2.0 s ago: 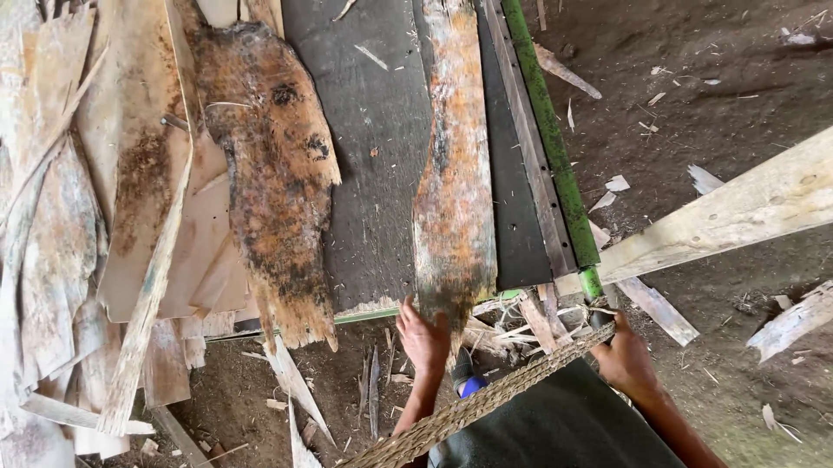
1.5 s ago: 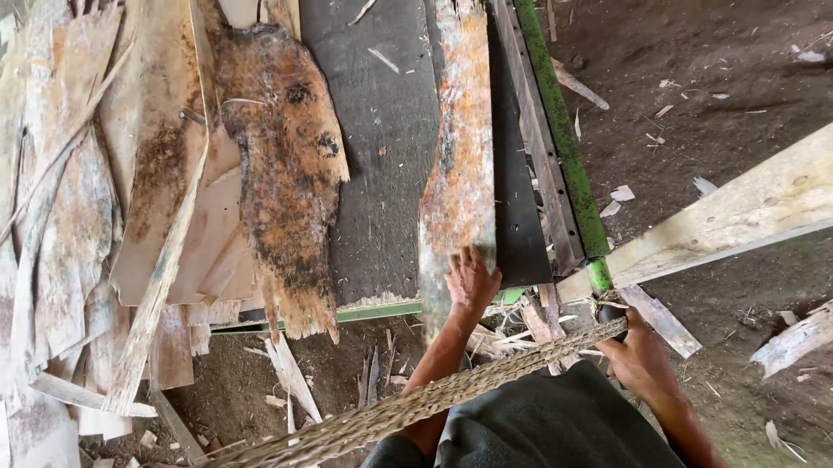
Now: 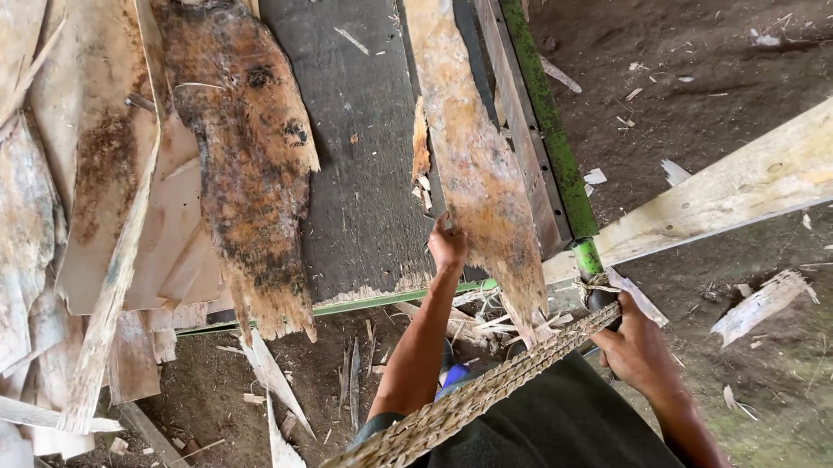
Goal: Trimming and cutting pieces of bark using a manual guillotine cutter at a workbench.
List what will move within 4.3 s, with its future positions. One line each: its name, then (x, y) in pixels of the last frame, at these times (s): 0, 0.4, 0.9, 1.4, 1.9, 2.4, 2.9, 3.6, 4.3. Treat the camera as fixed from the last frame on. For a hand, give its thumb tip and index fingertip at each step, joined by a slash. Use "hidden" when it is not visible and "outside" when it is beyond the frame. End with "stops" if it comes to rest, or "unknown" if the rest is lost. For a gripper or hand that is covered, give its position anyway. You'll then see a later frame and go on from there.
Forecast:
mottled orange bark strip: (471, 149) (471, 138) (474, 130) (475, 134) (477, 143) (475, 135) (461, 150) (322, 173) (305, 214)
green guillotine blade lever: (544, 130) (541, 137) (536, 133) (533, 142) (552, 144) (536, 157) (537, 150) (543, 160) (554, 152)
left hand: (460, 229)/(443, 210) (457, 202)/(440, 186) (468, 202)/(450, 185) (468, 201)/(450, 181) (459, 201)/(450, 182) (468, 197)/(457, 179) (455, 201)/(450, 194) (390, 185)/(390, 190) (415, 203)/(419, 205)
right hand: (593, 329)/(606, 305) (593, 327)/(611, 301) (576, 328)/(595, 308) (573, 327)/(594, 310) (598, 318)/(617, 298) (569, 326)/(582, 299) (584, 331)/(598, 295) (590, 334)/(599, 305) (617, 332)/(625, 293)

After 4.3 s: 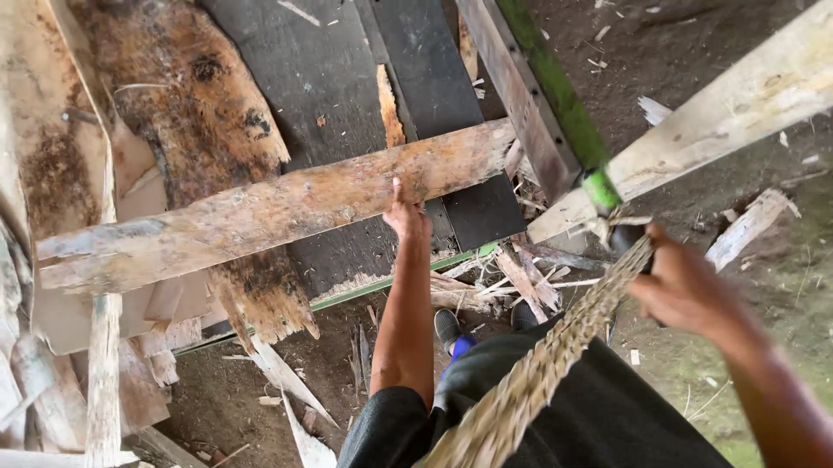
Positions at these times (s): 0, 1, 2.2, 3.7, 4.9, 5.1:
mottled orange bark strip: (280, 211) (275, 127) (362, 242) (322, 223) (441, 132) (441, 129)
green guillotine blade lever: (536, 97) (514, 98) (518, 103) (519, 116) (527, 97) (527, 97)
left hand: (394, 179)/(399, 180) (409, 202)/(405, 192) (333, 331)/(337, 315) (240, 270)/(241, 260) (475, 240)/(470, 240) (475, 229)/(469, 224)
right hand: (628, 275)/(630, 233) (591, 284)/(593, 246) (600, 295)/(602, 244) (581, 282)/(588, 255) (502, 257)/(504, 263) (577, 257)/(550, 249)

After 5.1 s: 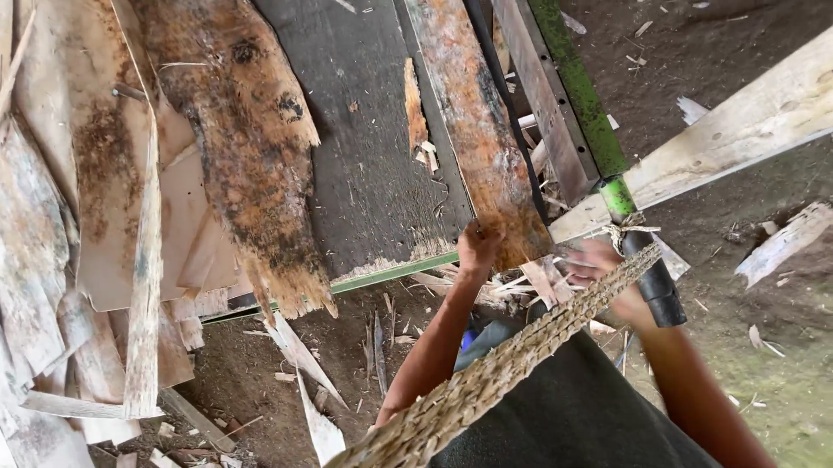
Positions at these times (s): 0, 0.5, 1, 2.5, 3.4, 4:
mottled orange bark strip: (476, 127) (476, 106) (486, 104) (473, 114) (458, 180) (449, 190)
green guillotine blade lever: (566, 97) (562, 94) (551, 103) (540, 108) (536, 131) (536, 131)
thin bark sliver: hidden hidden hidden hidden (501, 179) (490, 166)
left hand: (502, 229)/(497, 224) (499, 198)/(483, 189) (500, 184)/(482, 174) (486, 202)/(479, 191) (456, 300)/(462, 282) (452, 303)/(456, 301)
right hand: (606, 263)/(577, 253) (626, 285)/(634, 241) (613, 292)/(621, 251) (583, 283)/(595, 260) (556, 279)/(545, 265) (489, 228)/(489, 223)

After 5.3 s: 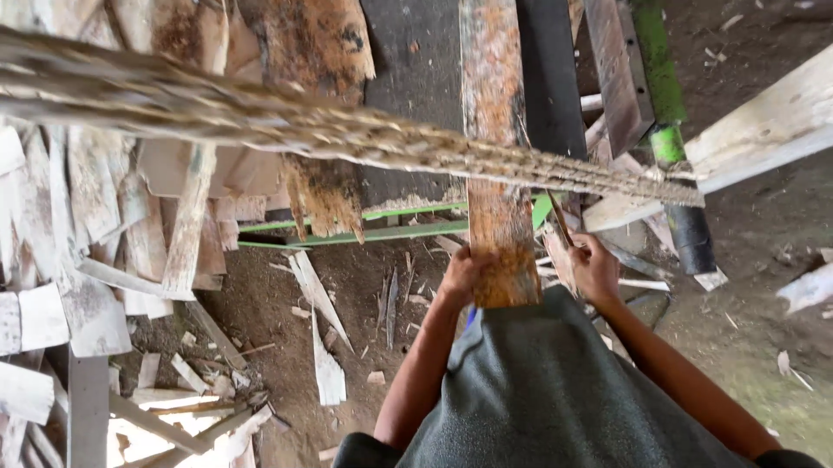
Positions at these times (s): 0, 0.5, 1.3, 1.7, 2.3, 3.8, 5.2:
mottled orange bark strip: (496, 137) (492, 125) (471, 129) (465, 125) (324, 167) hidden hidden
wide dark-stained bark sheet: (316, 58) (316, 58) (316, 58) (316, 58) (316, 58) (316, 58) (378, 97)
long narrow pale bark strip: (204, 149) (204, 149) (204, 149) (204, 149) (204, 149) (239, 104) (300, 125)
thin bark sliver: (558, 216) (548, 231) (529, 260) (529, 253) hidden hidden hidden
left hand: (492, 251)/(496, 251) (494, 233)/(493, 229) (482, 236)/(486, 236) (480, 236)/(481, 236) (387, 241)/(388, 233) (176, 250)/(197, 244) (287, 228)/(288, 220)
right hand: (571, 246)/(573, 241) (536, 292)/(537, 281) (530, 258)/(529, 228) (530, 273)/(527, 280) (523, 282)/(521, 280) (375, 228)/(377, 225) (370, 229)/(400, 209)

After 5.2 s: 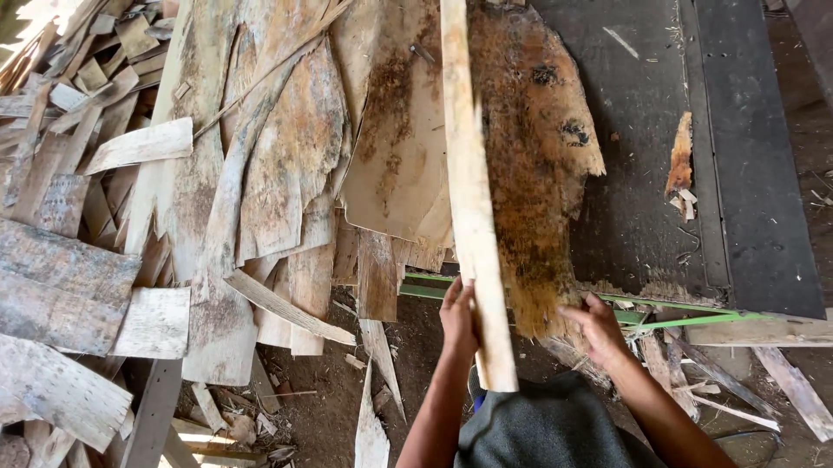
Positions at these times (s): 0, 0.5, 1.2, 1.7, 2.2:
wide dark-stained bark sheet: (531, 169) (540, 169) (567, 177) (577, 175) (571, 199)
long narrow pale bark strip: (469, 182) (477, 182) (450, 186) (462, 208) (467, 210)
left hand: (471, 289)/(459, 277) (472, 282)/(465, 272) (448, 275)/(452, 273) (448, 296)/(433, 278) (515, 167)/(510, 139)
right hand: (561, 308)/(577, 290) (562, 297)/(589, 283) (604, 304)/(633, 291) (628, 326)/(645, 315) (626, 226)/(658, 207)

